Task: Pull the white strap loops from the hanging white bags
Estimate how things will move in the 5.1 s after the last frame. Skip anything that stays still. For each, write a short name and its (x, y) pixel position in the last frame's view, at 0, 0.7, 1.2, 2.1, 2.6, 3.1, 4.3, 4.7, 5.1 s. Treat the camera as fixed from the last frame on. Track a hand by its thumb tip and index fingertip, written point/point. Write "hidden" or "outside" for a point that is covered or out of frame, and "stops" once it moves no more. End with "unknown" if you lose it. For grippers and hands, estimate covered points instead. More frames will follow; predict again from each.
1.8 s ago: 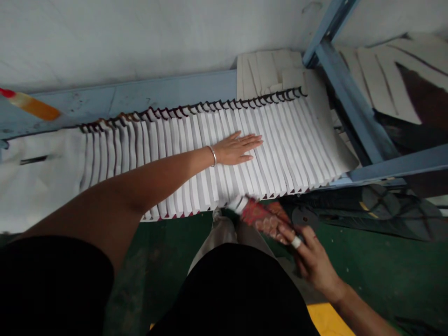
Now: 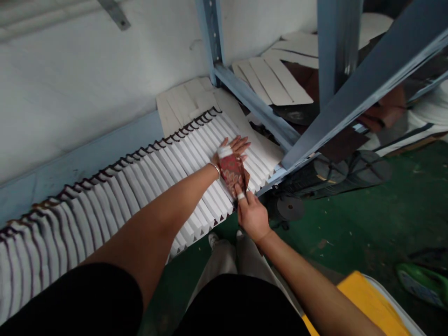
red patterned tool with white tip: (232, 173) (276, 185) (194, 227) (158, 239) (147, 280) (137, 333) outside outside (19, 322)
left hand: (246, 156)/(250, 144) (246, 157)/(249, 142) (126, 234)/(134, 210) (153, 231)/(165, 213) (122, 252)/(138, 232) (91, 271)/(110, 248) (27, 319)/(51, 294) (33, 324)/(50, 307) (39, 317)/(59, 297)
right hand: (244, 204)/(240, 182) (263, 209)/(262, 190) (213, 258)/(203, 233) (159, 264)/(166, 241) (136, 316)/(152, 290) outside outside outside/(119, 326) outside

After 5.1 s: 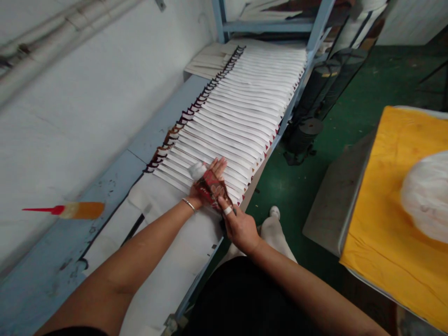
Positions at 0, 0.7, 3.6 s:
red patterned tool with white tip: (212, 189) (319, 167) hidden
left hand: (223, 180)/(228, 164) (160, 173)/(191, 157) unknown
right hand: (229, 217)/(223, 198) (314, 179)/(319, 167) unknown

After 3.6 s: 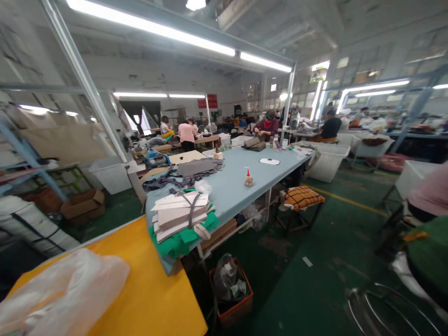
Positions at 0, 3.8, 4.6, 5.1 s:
tangle of dark blue-gray fabric strips: (163, 179) (163, 179) (204, 190) (202, 195)

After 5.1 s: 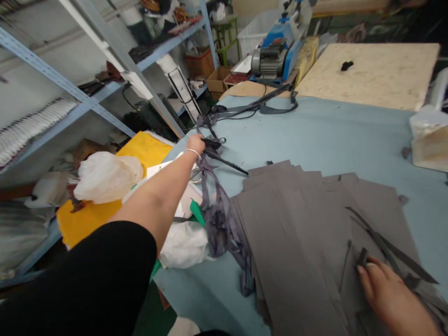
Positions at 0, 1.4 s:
tangle of dark blue-gray fabric strips: (218, 205) (198, 147)
bunch of thin gray offcut strips: (389, 254) (410, 299)
left hand: (201, 142)/(202, 140) (224, 227)/(228, 210)
right hand: (356, 274)/(360, 272) (372, 268)/(386, 259)

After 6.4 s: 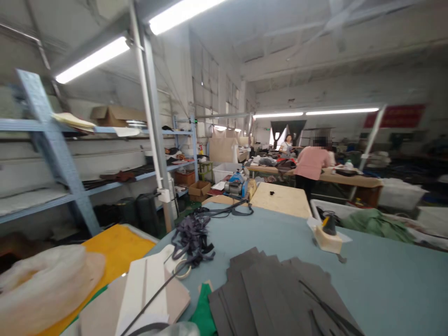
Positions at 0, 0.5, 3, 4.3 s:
bunch of thin gray offcut strips: (328, 310) (328, 310) outside outside

